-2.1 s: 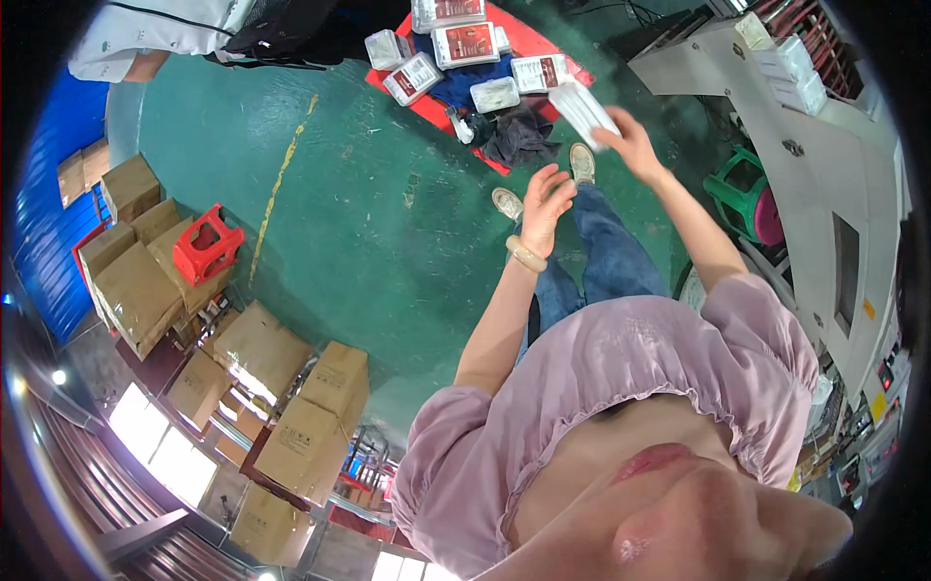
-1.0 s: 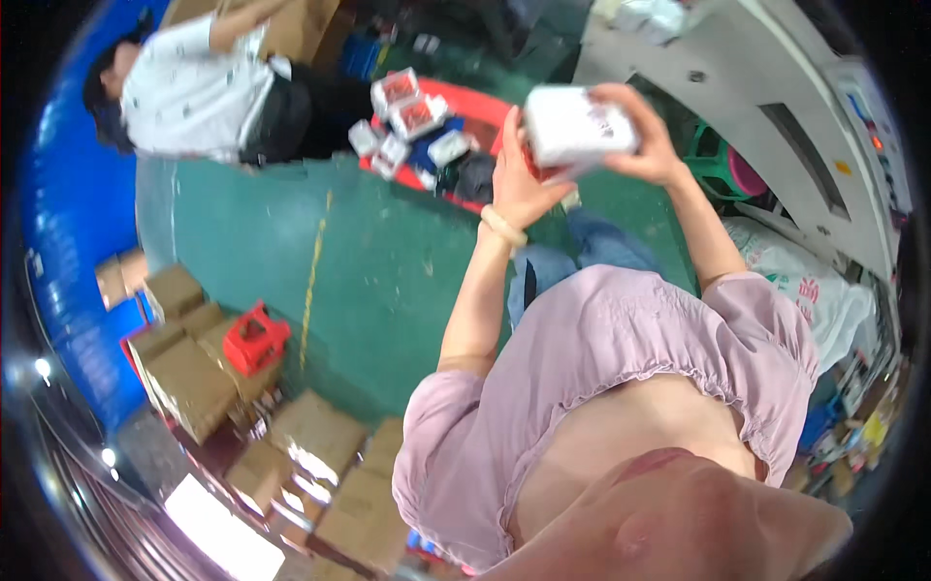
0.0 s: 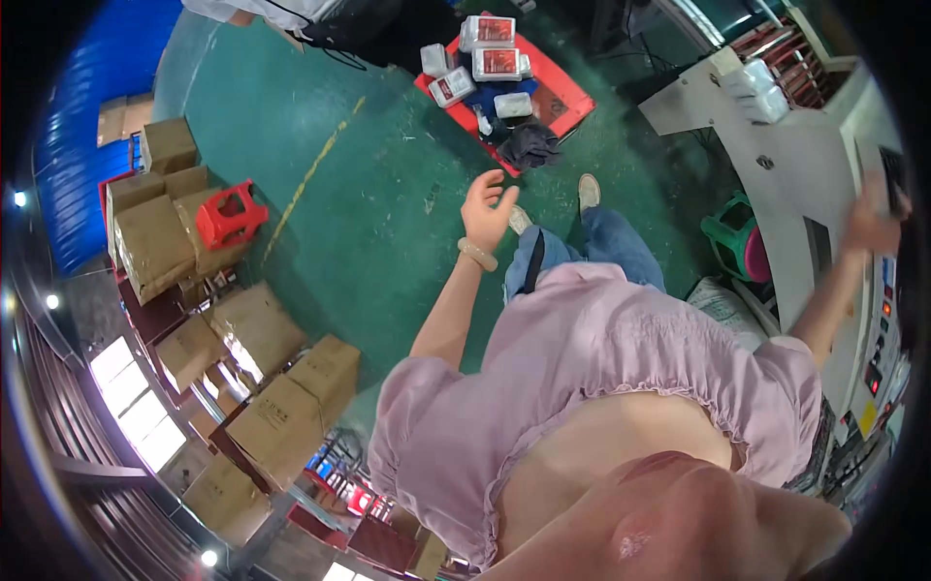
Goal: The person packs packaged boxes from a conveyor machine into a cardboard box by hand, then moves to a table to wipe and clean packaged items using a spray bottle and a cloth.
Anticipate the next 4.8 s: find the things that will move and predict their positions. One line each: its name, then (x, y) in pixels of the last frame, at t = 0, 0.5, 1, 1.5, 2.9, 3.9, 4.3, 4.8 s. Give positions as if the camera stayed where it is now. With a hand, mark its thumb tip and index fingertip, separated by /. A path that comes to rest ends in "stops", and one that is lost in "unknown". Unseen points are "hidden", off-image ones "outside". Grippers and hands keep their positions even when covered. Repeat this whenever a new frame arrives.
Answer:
white plastic box with red label: (514, 105) (534, 106) (558, 135) (537, 152) (470, 152) (491, 162) (494, 168) (517, 151)
dark green spray bottle: (492, 129) (492, 129) (492, 129) (492, 129) (538, 197) (566, 93) stops
left hand: (516, 189)/(504, 172) (525, 173)/(517, 164) (505, 131)/(526, 126) (500, 144)/(548, 150) (495, 180)/(442, 148) (511, 186)/(471, 161) (506, 190)/(469, 167) (527, 171)/(503, 147)
right hand: (804, 126)/(828, 116) (565, 126)/(550, 102) (592, 144)/(585, 130) (569, 134)/(561, 150) (517, 185)/(519, 171) (565, 99)/(589, 83) (541, 129)/(545, 123) (535, 144)/(536, 139)

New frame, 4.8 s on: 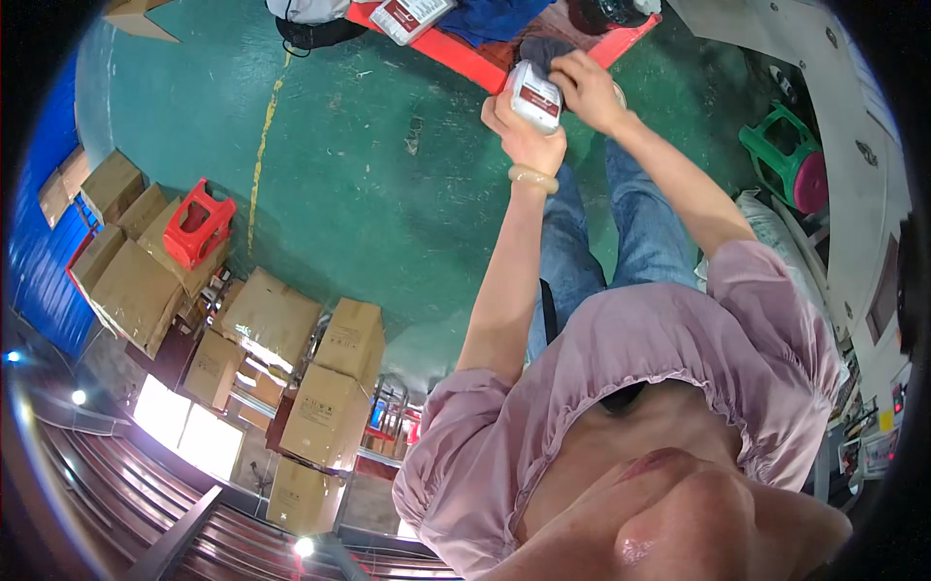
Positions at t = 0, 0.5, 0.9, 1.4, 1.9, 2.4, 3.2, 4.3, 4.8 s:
white plastic box with red label: (535, 97) (510, 101) (511, 101) (502, 94) (455, 102) (504, 94) hidden hidden hidden
left hand: (551, 119)/(510, 91) (540, 125)/(486, 102) (532, 130)/(477, 99) (515, 124)/(478, 91) (423, 126)/(479, 97) (467, 145)/(523, 77) (810, 61)/(798, 27) (670, 40)/(658, 20) (698, 154)/(692, 97)
right hand: (555, 76)/(555, 67) (559, 62)/(558, 55) (531, 75)/(530, 67) (522, 57)/(523, 46) (566, 62)/(581, 34) (540, 163)/(560, 128) unknown

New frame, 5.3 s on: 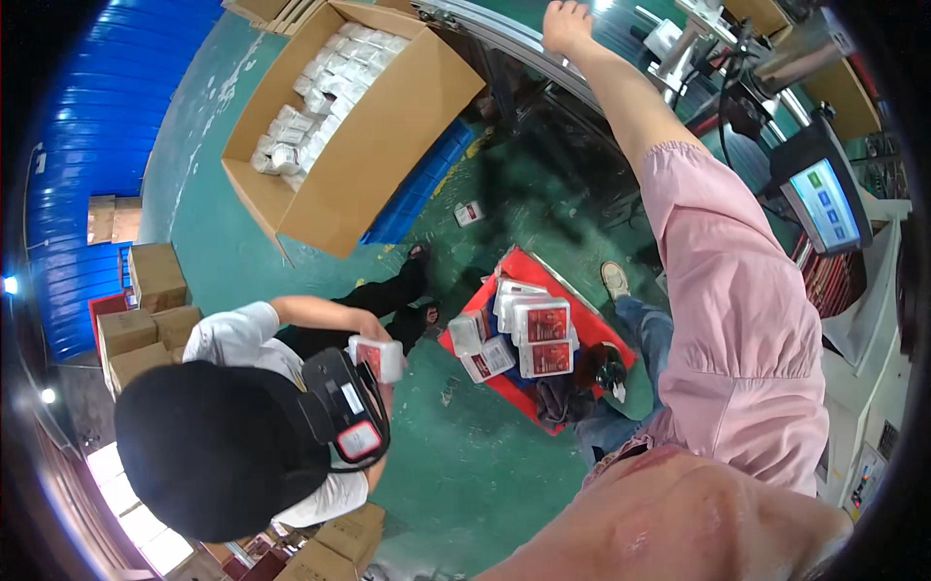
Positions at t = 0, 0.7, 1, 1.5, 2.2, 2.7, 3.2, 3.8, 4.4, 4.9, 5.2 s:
white plastic box with red label: hidden (456, 9) (530, 175) (804, 312) (796, 327) stops
white plastic box with red label: (543, 321) (543, 321) (543, 321) (543, 321) (543, 321) (539, 313) (535, 367) (535, 371) (560, 414) (570, 404) (569, 405)
dark green spray bottle: (607, 369) (607, 369) (607, 369) (607, 369) (607, 369) (609, 373) (610, 372) (607, 369) (607, 377) (612, 422) (611, 423)
left hand: (511, 422)/(526, 407) (533, 424)/(553, 424) (597, 473)/(615, 449) (635, 533)/(657, 507) (602, 454)/(597, 433) (525, 329)/(516, 284) (493, 372)/(550, 351) (519, 380)/(556, 353) (556, 424)/(551, 410) (572, 418)/(553, 402) (576, 419)/(544, 407)
right hand: (559, 30)/outside (489, 16)/outside (555, 203)/(571, 125) (797, 323)/(823, 279) (728, 354)/(746, 332) (611, 391)/(626, 350) (603, 387)/(616, 347) (601, 383)/(612, 347) (603, 394)/(605, 373) (604, 427)/(599, 410) (601, 425)/(598, 413)

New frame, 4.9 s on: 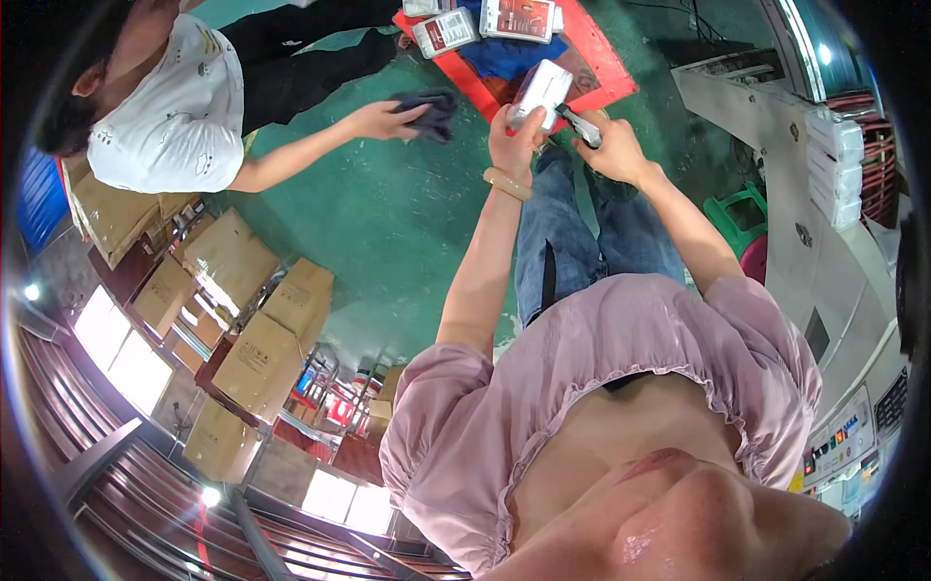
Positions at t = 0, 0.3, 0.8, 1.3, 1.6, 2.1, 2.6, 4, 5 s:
white plastic box with red label: (540, 94) (538, 96) (524, 116) (503, 126) (486, 134) (486, 134) (500, 122) stops
dark green spray bottle: (591, 142) (590, 140) (612, 72) (603, 72) (603, 72) (603, 72) (603, 72) (561, 166) (584, 73)
dark gray cloth: (426, 115) (426, 115) (426, 115) (507, 77) (486, 88) (486, 88) (495, 81) (510, 82) (497, 82)
left hand: (539, 112)/(519, 101) (545, 116)/(506, 104) (518, 130)/(503, 130) (502, 133)/(485, 136) (498, 126)/(483, 129) (500, 124)/(485, 128) (513, 124)/(480, 122) (503, 127)/(478, 124) (500, 118)/(476, 125)
right hand: (580, 141)/(576, 116) (577, 134)/(575, 117) (601, 66)/(612, 53) (539, 91)/(552, 78) (516, 126)/(519, 121) (512, 114)/(520, 113) (523, 102)/(529, 102) (532, 147)/(536, 123) (523, 110)/(526, 104)

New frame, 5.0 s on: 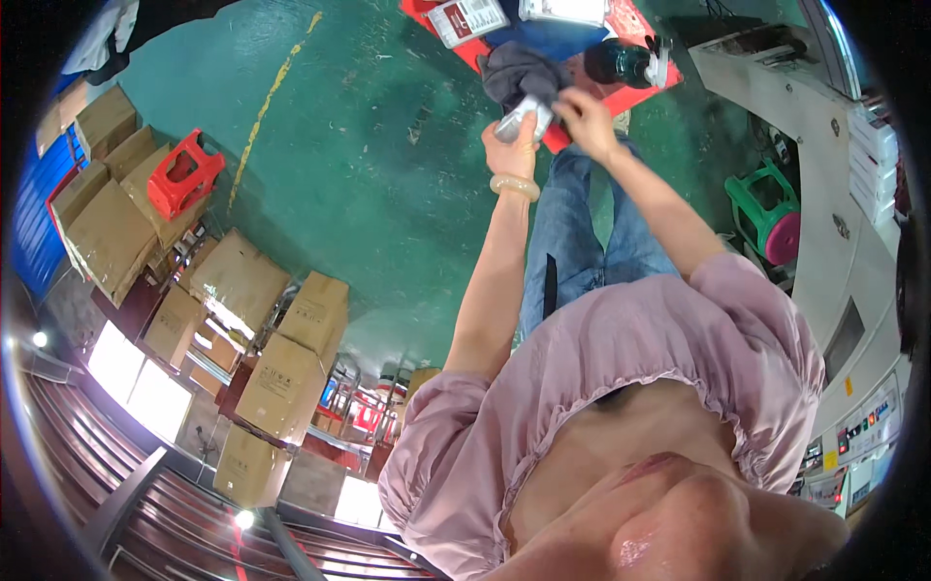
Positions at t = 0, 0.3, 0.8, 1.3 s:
white plastic box with red label: (524, 121) (526, 113) (524, 115) (542, 117)
dark gray cloth: (522, 74) (520, 69) (512, 73) (543, 72)
left hand: (528, 114)/(498, 122) (531, 114)/(499, 120) (537, 119)/(491, 116) (570, 167)/(492, 121)
right hand: (552, 104)/(553, 97) (546, 93)/(545, 90) (546, 83)/(548, 75) (659, 148)/(676, 120)

